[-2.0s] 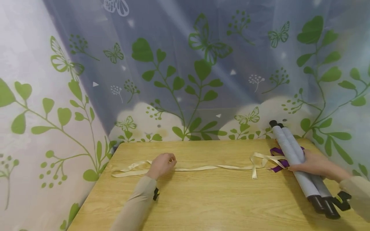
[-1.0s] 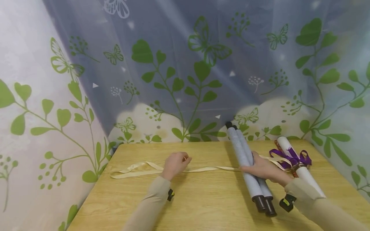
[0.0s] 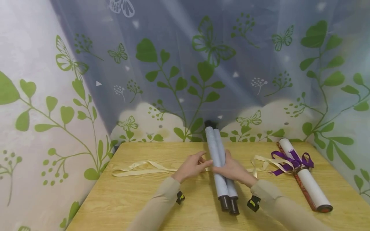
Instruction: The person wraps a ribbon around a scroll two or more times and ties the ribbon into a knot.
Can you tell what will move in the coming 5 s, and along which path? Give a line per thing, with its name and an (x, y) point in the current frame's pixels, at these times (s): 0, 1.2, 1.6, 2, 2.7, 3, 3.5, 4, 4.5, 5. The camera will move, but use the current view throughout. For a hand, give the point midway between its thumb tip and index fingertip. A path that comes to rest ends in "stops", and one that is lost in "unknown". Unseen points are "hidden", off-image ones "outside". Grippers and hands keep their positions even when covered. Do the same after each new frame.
blue-gray double scroll with black ends: (220, 163) (205, 171) stops
cream satin ribbon: (165, 169) (165, 169) (165, 169) (165, 169) (193, 172) (193, 169) (193, 168) (194, 162) (198, 153) (201, 143)
left hand: (208, 154) (203, 164) (203, 167) (203, 167) (187, 169) (189, 163) (189, 164) (191, 152) (199, 141) (201, 137)
right hand: (217, 155) (206, 163) (205, 165) (206, 166) (216, 167) (218, 164) (221, 164) (221, 152) (210, 139) (197, 144)

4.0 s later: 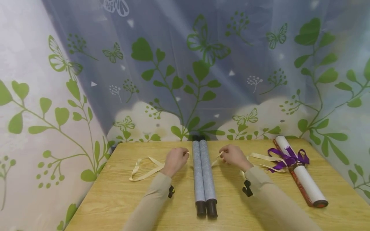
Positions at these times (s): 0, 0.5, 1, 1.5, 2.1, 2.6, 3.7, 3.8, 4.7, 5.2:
cream satin ribbon: (191, 161) (195, 152) (198, 141) (200, 145) (201, 144) (201, 144) (202, 145) (202, 145) (203, 153) (203, 159)
left hand: (188, 151) (196, 140) (197, 136) (196, 138) (194, 135) (198, 144) (201, 148) (199, 146) (175, 138) (163, 146)
right hand: (218, 150) (207, 138) (194, 143) (198, 140) (200, 138) (201, 136) (201, 135) (202, 134) (243, 120) (257, 120)

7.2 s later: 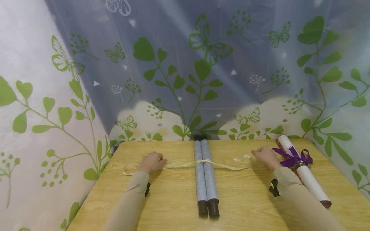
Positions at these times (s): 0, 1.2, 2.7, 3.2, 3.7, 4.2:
left hand: (166, 159) (191, 163) (186, 162) (187, 159) (193, 143) (199, 141)

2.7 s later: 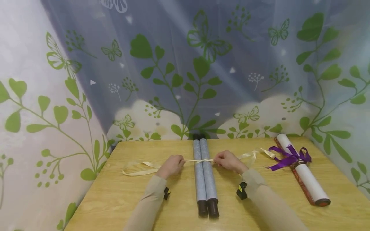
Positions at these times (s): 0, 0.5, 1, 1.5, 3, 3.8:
left hand: (184, 161) (185, 158) (192, 142) (197, 140) stops
right hand: (214, 159) (213, 160) (218, 159) (225, 147) (225, 123) (204, 131)

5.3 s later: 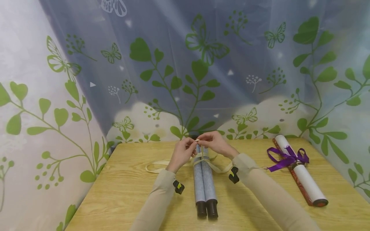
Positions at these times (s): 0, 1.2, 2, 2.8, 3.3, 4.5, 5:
cream satin ribbon: (202, 158) (202, 157) (203, 157) (208, 158) (209, 162) (203, 159) (200, 160)
left hand: (197, 143) (177, 139) (176, 141) (207, 151) (210, 158) (196, 138) (193, 136)
right hand: (197, 140) (199, 138) (199, 137) (200, 136) (200, 136) (198, 138) (199, 154)

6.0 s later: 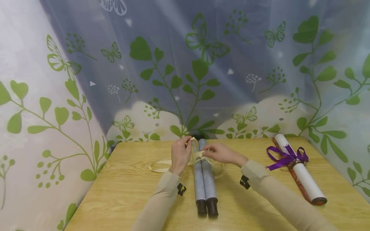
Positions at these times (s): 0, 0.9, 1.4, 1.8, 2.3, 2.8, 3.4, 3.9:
right hand: (202, 152) (231, 166) unknown

